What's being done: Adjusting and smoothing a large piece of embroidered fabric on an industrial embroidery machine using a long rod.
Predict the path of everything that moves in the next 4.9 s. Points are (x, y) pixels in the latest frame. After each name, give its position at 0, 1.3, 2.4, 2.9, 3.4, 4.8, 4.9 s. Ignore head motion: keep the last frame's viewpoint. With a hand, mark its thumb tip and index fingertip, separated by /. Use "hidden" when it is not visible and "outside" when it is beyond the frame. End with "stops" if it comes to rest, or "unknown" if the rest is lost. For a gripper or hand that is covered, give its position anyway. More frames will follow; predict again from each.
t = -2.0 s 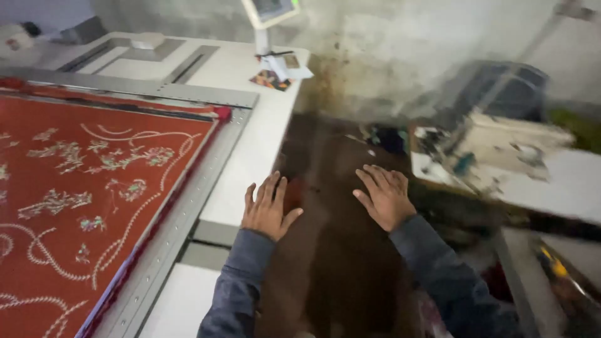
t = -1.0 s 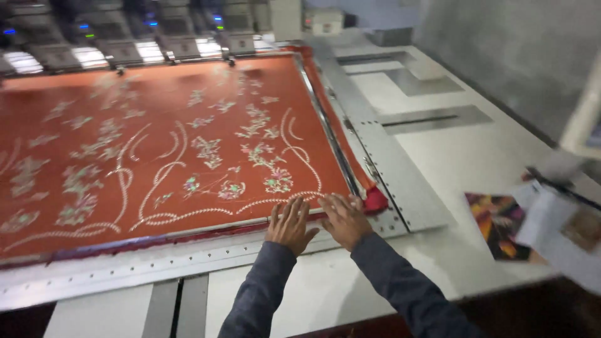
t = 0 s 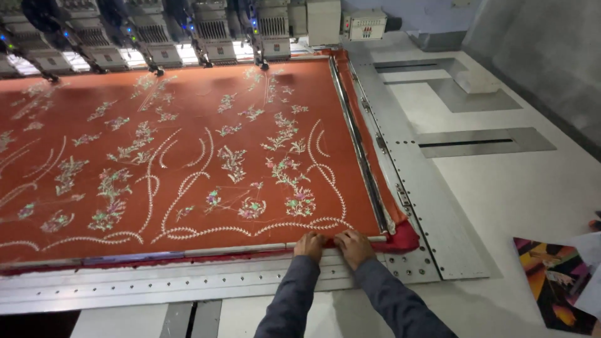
cream clamp rod: (336, 242) (348, 245) (366, 285) stops
cream clamp rod: (235, 250) (235, 250) (256, 267) (229, 273) (202, 305) stops
lavender clamp rod: (137, 257) (137, 257) (137, 257) (137, 257) (114, 282) (122, 281) (108, 299)
left hand: (325, 241)/(325, 240) (330, 243)/(329, 242) (249, 267)/(248, 252) (224, 267)/(224, 266) (168, 276)/(168, 265) (130, 265)/(136, 262) (113, 265)/(112, 263)
right hand: (336, 240)/(334, 235) (347, 245)/(347, 236) (251, 268)/(261, 251) (232, 271)/(240, 265) (193, 305)/(217, 282) (122, 282)/(146, 274) (122, 298)/(141, 292)

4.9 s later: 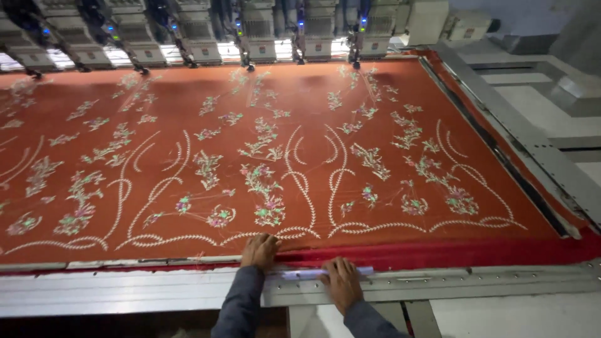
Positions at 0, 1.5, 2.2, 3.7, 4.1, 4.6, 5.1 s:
lavender clamp rod: (321, 272) (334, 283) stops
chipped white clamp rod: (195, 260) (232, 259) (210, 264) (212, 288) stops
chipped white clamp rod: (99, 265) (99, 265) (99, 265) (139, 258) (151, 256) (73, 274) (79, 295)
left hand: (279, 244)/(276, 243) (234, 257)/(234, 244) (187, 240)/(189, 236) (141, 256)/(140, 251) (142, 253)/(142, 253) (82, 244)/(92, 250) (58, 271)/(66, 261)
right hand: (317, 273)/(324, 269) (244, 260)/(254, 247) (210, 267)/(222, 256) (136, 260)/(150, 249) (157, 253)/(166, 249) (86, 275)/(83, 269) (97, 309)/(91, 285)

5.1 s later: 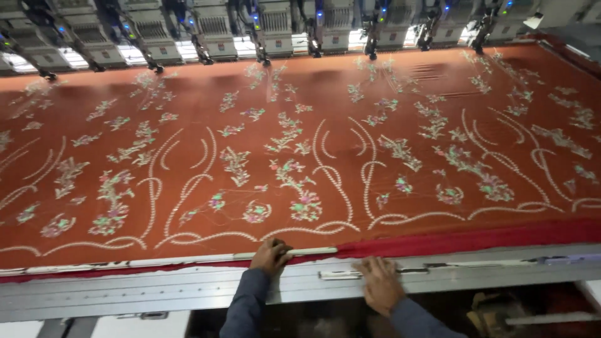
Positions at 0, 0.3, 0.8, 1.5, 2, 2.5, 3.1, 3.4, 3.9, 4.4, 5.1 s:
cream clamp rod: (285, 253) (289, 255) (290, 255) (240, 252) (261, 286) (278, 285) stops
white clamp rod: (180, 260) (180, 260) (180, 260) (180, 260) (192, 262) (200, 258) (200, 261) (203, 255) (168, 261) (142, 294) (142, 294)
chipped white clamp rod: (77, 268) (77, 268) (77, 268) (77, 268) (77, 268) (77, 268) (77, 268) (77, 268) (77, 268) (88, 267) (105, 265)
left hand: (293, 255)/(291, 246) (307, 257)/(300, 246) (314, 253)/(307, 246) (270, 248)/(266, 245) (191, 265)/(193, 259) (207, 257)/(203, 251) (207, 258)/(200, 252) (206, 256)/(201, 251) (152, 231)/(155, 229) (119, 263)/(120, 260) (128, 265)/(129, 258)
right hand: (366, 288)/(352, 265) (312, 255)/(319, 247) (315, 254)/(321, 246) (272, 255)/(272, 247) (281, 293)/(272, 271) (205, 259)/(217, 252) (201, 261)/(214, 252) (207, 254)/(217, 249) (174, 263)/(183, 257) (128, 290)/(148, 271) (112, 266)/(126, 258)

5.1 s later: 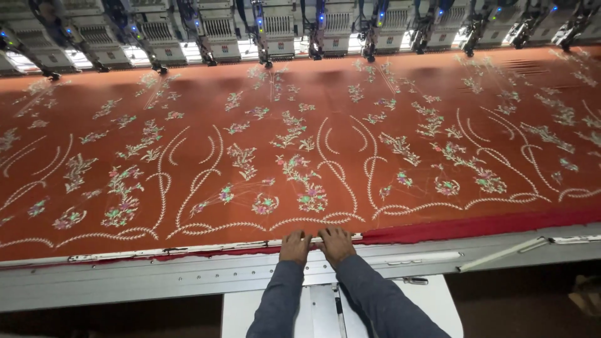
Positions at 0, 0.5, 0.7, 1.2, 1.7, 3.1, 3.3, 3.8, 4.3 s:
chipped white clamp rod: (315, 240) (314, 241) (312, 239) (314, 251) (320, 257) (334, 260) stops
chipped white clamp rod: (214, 248) (214, 248) (214, 248) (214, 248) (214, 248) (236, 245) (238, 242) (233, 234) (209, 274)
chipped white clamp rod: (116, 254) (116, 254) (116, 254) (116, 254) (116, 254) (116, 254) (116, 254) (116, 254) (141, 251)
left hand: (312, 244)/(311, 237) (309, 246)/(302, 237) (308, 239)/(300, 234) (282, 230)/(281, 227) (268, 253)/(268, 236) (223, 251)/(222, 237) (225, 248)/(223, 235) (220, 231)/(218, 235) (166, 253)/(166, 246)
right hand: (314, 243)/(319, 236) (314, 241)/(322, 238) (314, 238)/(320, 236) (311, 253)/(313, 247) (281, 257)/(284, 247) (222, 249)/(233, 243) (222, 245)/(235, 241) (223, 233)/(231, 231) (195, 284)/(205, 268)

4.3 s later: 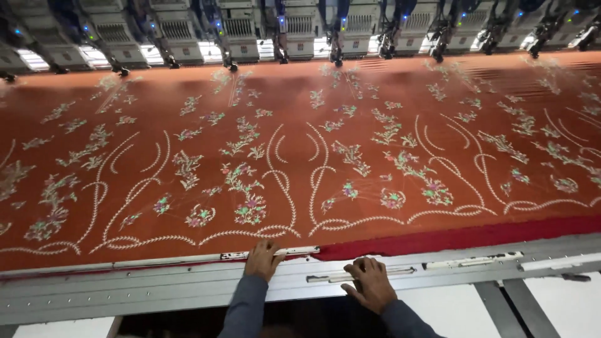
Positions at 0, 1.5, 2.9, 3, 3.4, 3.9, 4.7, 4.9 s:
chipped white clamp rod: (361, 275) (373, 271) stops
chipped white clamp rod: (269, 253) (273, 253) (249, 280) stops
white clamp rod: (167, 261) (167, 261) (176, 258) (183, 256) (195, 259) (198, 257) (140, 275) (145, 283)
white clamp rod: (61, 269) (61, 269) (61, 269) (61, 269) (61, 269) (61, 269) (61, 269) (83, 264)
left hand: (284, 254)/(279, 247) (268, 256)/(261, 248) (198, 259)/(202, 250) (192, 258)/(194, 253) (194, 258)/(193, 253) (193, 258)/(190, 246) (115, 242)/(119, 238) (113, 266)/(116, 251)
right hand: (342, 286)/(345, 270) (268, 256)/(273, 246) (202, 267)/(202, 254) (196, 263)/(197, 252) (193, 263)/(204, 250) (188, 260)/(200, 249) (144, 280)/(150, 272) (145, 292)/(157, 277)

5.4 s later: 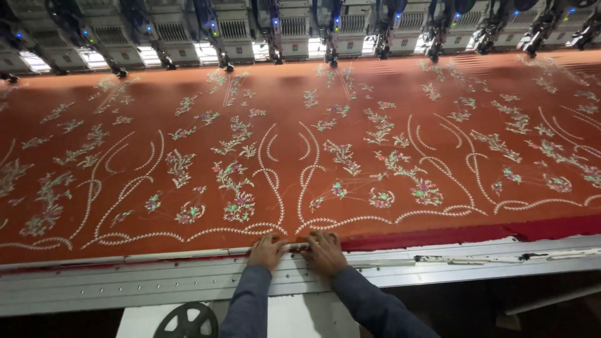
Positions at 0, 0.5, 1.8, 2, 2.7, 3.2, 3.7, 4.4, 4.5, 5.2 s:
white clamp rod: (282, 248) (283, 247) (282, 244) (259, 253) (260, 272) (272, 272) stops
white clamp rod: (177, 255) (177, 255) (177, 255) (177, 255) (185, 251) (190, 250) (189, 252) (168, 251) (154, 253) (122, 277)
left hand: (288, 247)/(287, 240) (281, 248)/(273, 241) (275, 236)/(272, 234) (237, 228)/(239, 229) (226, 257)/(226, 243) (203, 257)/(201, 243) (195, 252)/(191, 241) (183, 247)/(180, 244) (165, 246)/(165, 246) (140, 255)/(146, 247)
right hand: (303, 254)/(303, 237) (284, 252)/(291, 242) (288, 241)/(295, 238) (258, 255)/(264, 248) (243, 269)/(249, 257) (211, 261)/(206, 247) (191, 255)/(206, 241) (183, 257)/(190, 247) (177, 258)/(176, 248) (153, 278)/(146, 268)

